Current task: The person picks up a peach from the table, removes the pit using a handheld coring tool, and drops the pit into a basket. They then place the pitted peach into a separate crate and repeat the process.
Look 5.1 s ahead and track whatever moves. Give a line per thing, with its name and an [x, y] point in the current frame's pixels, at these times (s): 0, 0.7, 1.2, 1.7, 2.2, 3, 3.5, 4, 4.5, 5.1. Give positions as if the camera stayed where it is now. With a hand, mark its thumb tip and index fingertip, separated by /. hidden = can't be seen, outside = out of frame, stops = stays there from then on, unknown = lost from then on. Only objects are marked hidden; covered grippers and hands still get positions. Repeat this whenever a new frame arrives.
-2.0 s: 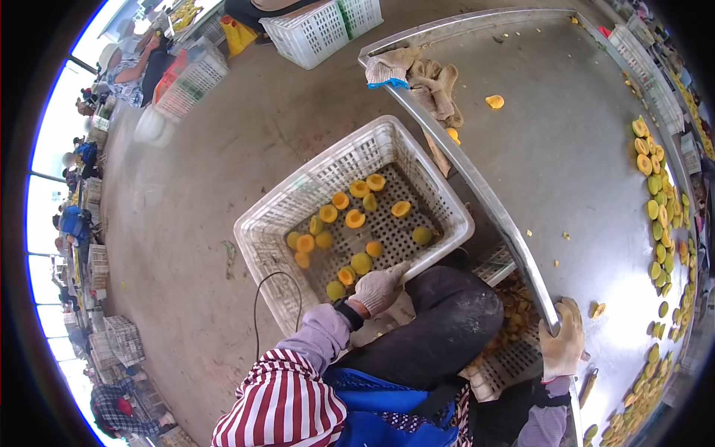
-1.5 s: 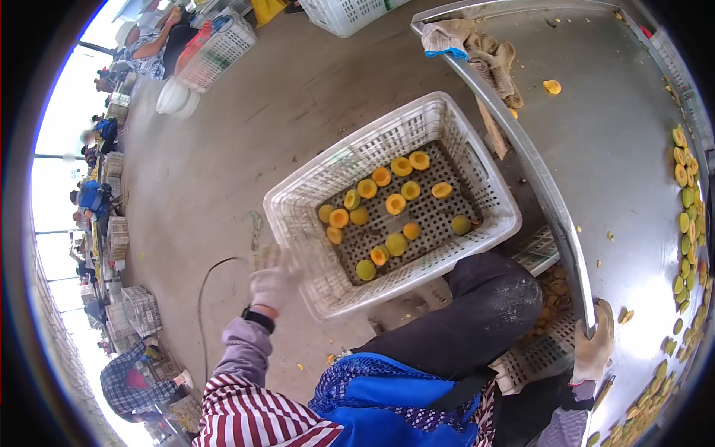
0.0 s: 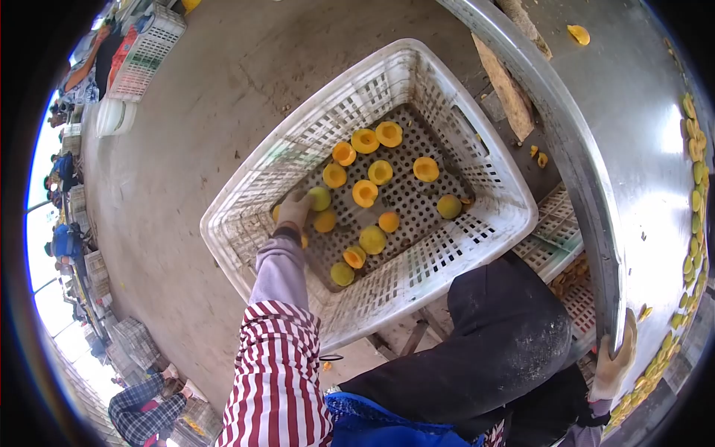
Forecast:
left hand: [311, 196]/[304, 191] [393, 139]/[390, 116] [440, 185]/[441, 163] [496, 220]/[501, 188] [650, 282]/[663, 258] [644, 285]/[644, 266] [670, 326]/[676, 300] [646, 329]/[665, 318] stops
right hand: [611, 340]/[624, 318] [610, 345]/[623, 319] [610, 344]/[623, 319] [606, 342]/[625, 323] [644, 344]/[658, 335] [616, 385]/[622, 377] [615, 411]/[612, 418] [634, 392]/[629, 399] [659, 363]/[656, 367] [685, 333]/[686, 333]

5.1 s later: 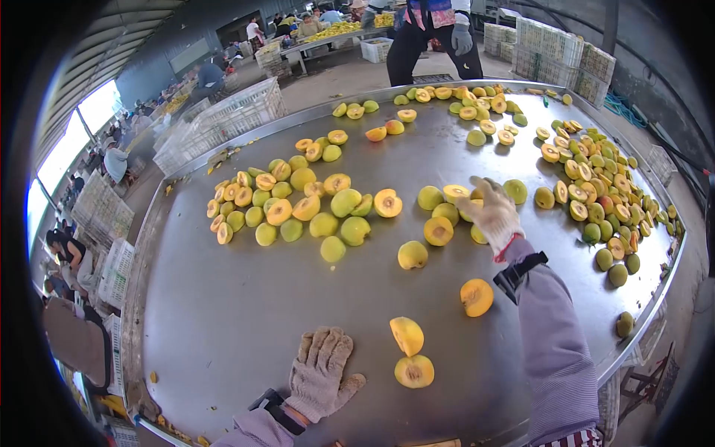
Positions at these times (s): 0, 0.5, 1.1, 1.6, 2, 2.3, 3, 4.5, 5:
yellow-green peach half: hidden hidden [376, 359] [288, 394] [294, 386] stops
large yellow peach half: [407, 335] [407, 335] [347, 367] [284, 408] stops
yellow-green peach half: [412, 255] [339, 299] [318, 338] [271, 373] [228, 419] stops
yellow peach half with pale pit: [438, 230] [351, 272] [193, 435] stops
orange peach half with pit: [477, 297] [477, 297] [477, 297] [352, 442] outside [345, 441] [302, 428] stops
small yellow peach half: hidden [390, 316] [314, 424] stops
peach half with brown pit: [414, 371] [414, 371] [414, 371] [414, 371] [414, 371] outside outside stops
left hand: [358, 382]/[347, 342] [331, 361]/[308, 328] [333, 360]/[309, 329] [275, 400]/[265, 366] outside outside outside outside/[210, 444] outside/[216, 442]
right hand: [458, 202]/[475, 181] [364, 302]/[361, 273] [495, 339]/[517, 306] [314, 423]/[322, 380] [493, 402]/[525, 369] outside/[375, 416] [289, 413]/[297, 374] [230, 434]/[228, 402] outside

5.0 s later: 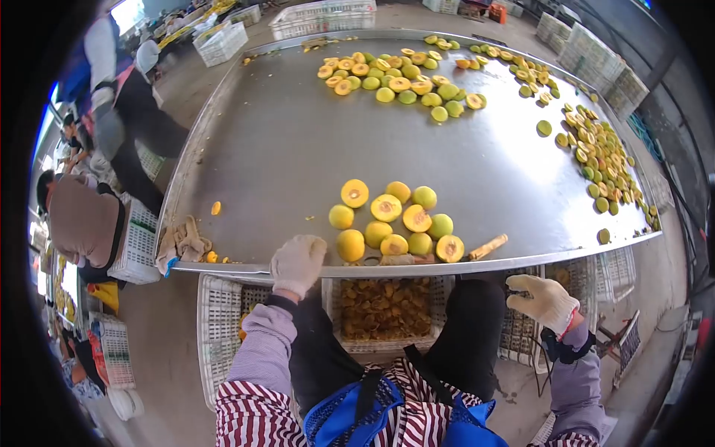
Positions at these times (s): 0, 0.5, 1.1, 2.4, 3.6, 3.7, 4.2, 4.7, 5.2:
wooden-handled coring tool: [487, 247] [479, 247] [496, 247] [408, 334] [422, 348] [420, 352] [424, 363] [434, 371] [434, 367]
yellow-green peach half: [387, 208] [387, 208] [386, 210] [372, 305] [408, 321] [409, 323] [409, 324] [431, 341] [433, 341]
left hand: [320, 243]/[318, 244] [322, 244]/[319, 243] [383, 199]/[383, 182] [329, 316]/[369, 278] [408, 333]/[412, 299] [407, 335]/[414, 304] [443, 333]/[435, 308] [446, 335]/[451, 314] [439, 328]/[452, 308]
right hand: [512, 302]/[512, 284] [486, 248]/[484, 240] [496, 255]/[491, 247] [405, 364]/[416, 335] [408, 376]/[399, 368] [402, 379]/[398, 380] [412, 384]/[414, 399] [435, 383]/[436, 405] [435, 380]/[437, 398]

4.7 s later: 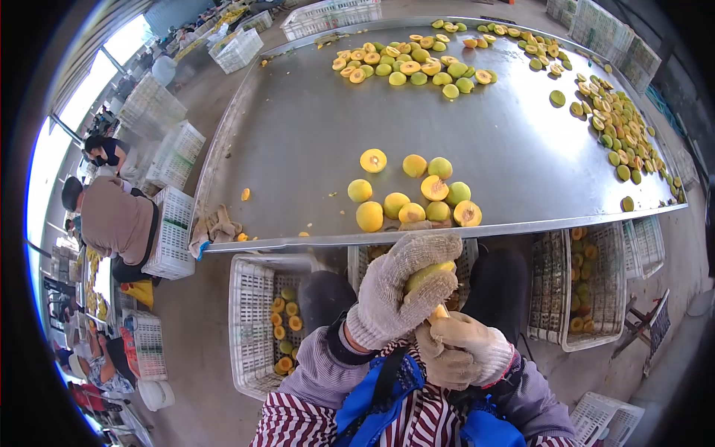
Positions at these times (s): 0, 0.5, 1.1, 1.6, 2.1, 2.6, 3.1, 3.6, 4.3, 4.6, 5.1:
wooden-handled coring tool: [438, 314] [437, 309] [433, 296] [431, 277] [424, 278] [421, 282] [422, 289] [425, 299] [442, 317] [441, 316] [429, 307]
yellow-green peach half: [430, 277] [428, 270] [294, 259] [264, 257] hidden hidden hidden hidden hidden hidden hidden
large yellow peach half: [370, 216] [370, 216] [370, 216] [375, 202] [388, 240] [394, 262] [394, 263] [401, 272] [436, 284] [448, 287] [432, 279]
left hand: [445, 270]/[450, 251] [437, 262]/[452, 247] [287, 241]/[287, 237] [386, 211]/[369, 190] [367, 215]/[395, 207] [361, 236]/[413, 230] [359, 246]/[386, 227] [395, 288]/[399, 244] [451, 294]/[463, 260] [431, 276]/[455, 248] [405, 249]/[440, 235]
right hand: [436, 324]/[439, 351] [436, 320]/[440, 343] [422, 315]/[434, 331] [419, 293]/[430, 296] [410, 295]/[429, 288] [407, 298]/[423, 286] [411, 303]/[425, 295] [401, 315]/[408, 302] [430, 339]/[438, 350] [431, 337]/[433, 351] [421, 329]/[419, 348]

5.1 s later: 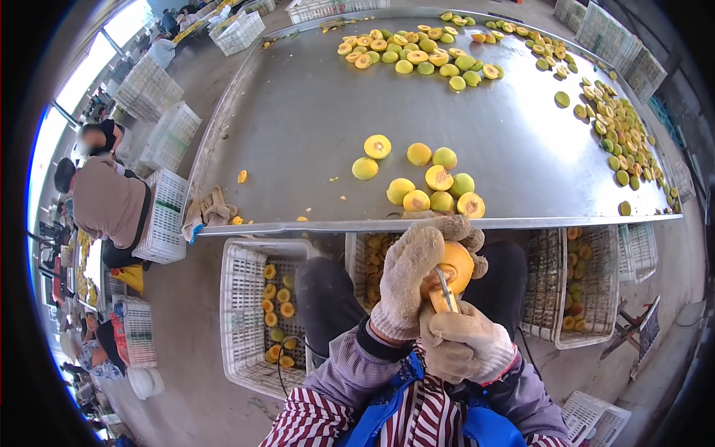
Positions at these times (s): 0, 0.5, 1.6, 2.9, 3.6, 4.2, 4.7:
wooden-handled coring tool: [445, 297] [441, 282] [436, 255] [463, 305] [450, 286] [425, 275] [430, 266]
large yellow peach half: [449, 268] [319, 253] hidden hidden hidden hidden hidden
yellow-green peach half: [364, 169] [364, 169] [411, 219] [455, 267] [461, 257] hidden hidden
yellow peach half: [401, 191] [401, 191] [401, 191] [401, 191] [401, 191] [401, 191] [389, 181]
left hand: [426, 235]/[457, 223] [290, 236]/[313, 214] [388, 194]/[421, 196] [488, 283]/[490, 264] [447, 233]/[473, 237] [372, 206]/[378, 181] [388, 178]/[392, 155]
right hand: [437, 319]/[432, 340] [427, 300]/[426, 301] [423, 271]/[433, 261] [446, 314]/[443, 326] [450, 297]/[446, 315] [418, 291]/[423, 286] [428, 283]/[437, 272]

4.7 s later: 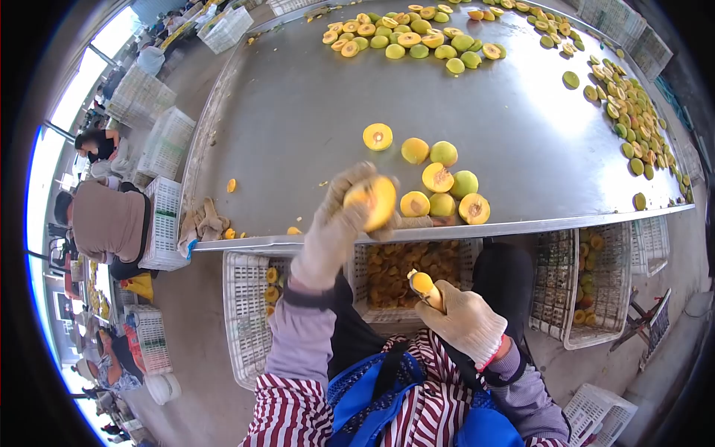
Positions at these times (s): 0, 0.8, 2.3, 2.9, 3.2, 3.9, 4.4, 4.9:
wooden-handled coring tool: [426, 289] [448, 308] [427, 330] [452, 341] [453, 334] [453, 343] [448, 359] [446, 344]
yellow peach half: [371, 202] [404, 315] [414, 321] [424, 318] [429, 316] [431, 319] [466, 354] [453, 335]
left hand: [366, 204]/[373, 170] [394, 294]/[422, 263] [383, 315]/[412, 283] [450, 291]/[449, 286] [455, 317]/[454, 281] [459, 317]/[464, 286] [451, 352]/[477, 322] [428, 290]/[466, 282]
right hand: [422, 309]/[433, 295] [420, 317]/[436, 292] [403, 350]/[421, 337] [424, 351]/[422, 355] [426, 340]/[419, 345] [434, 360]/[439, 372] [431, 376]/[426, 381] [420, 386]/[423, 390]

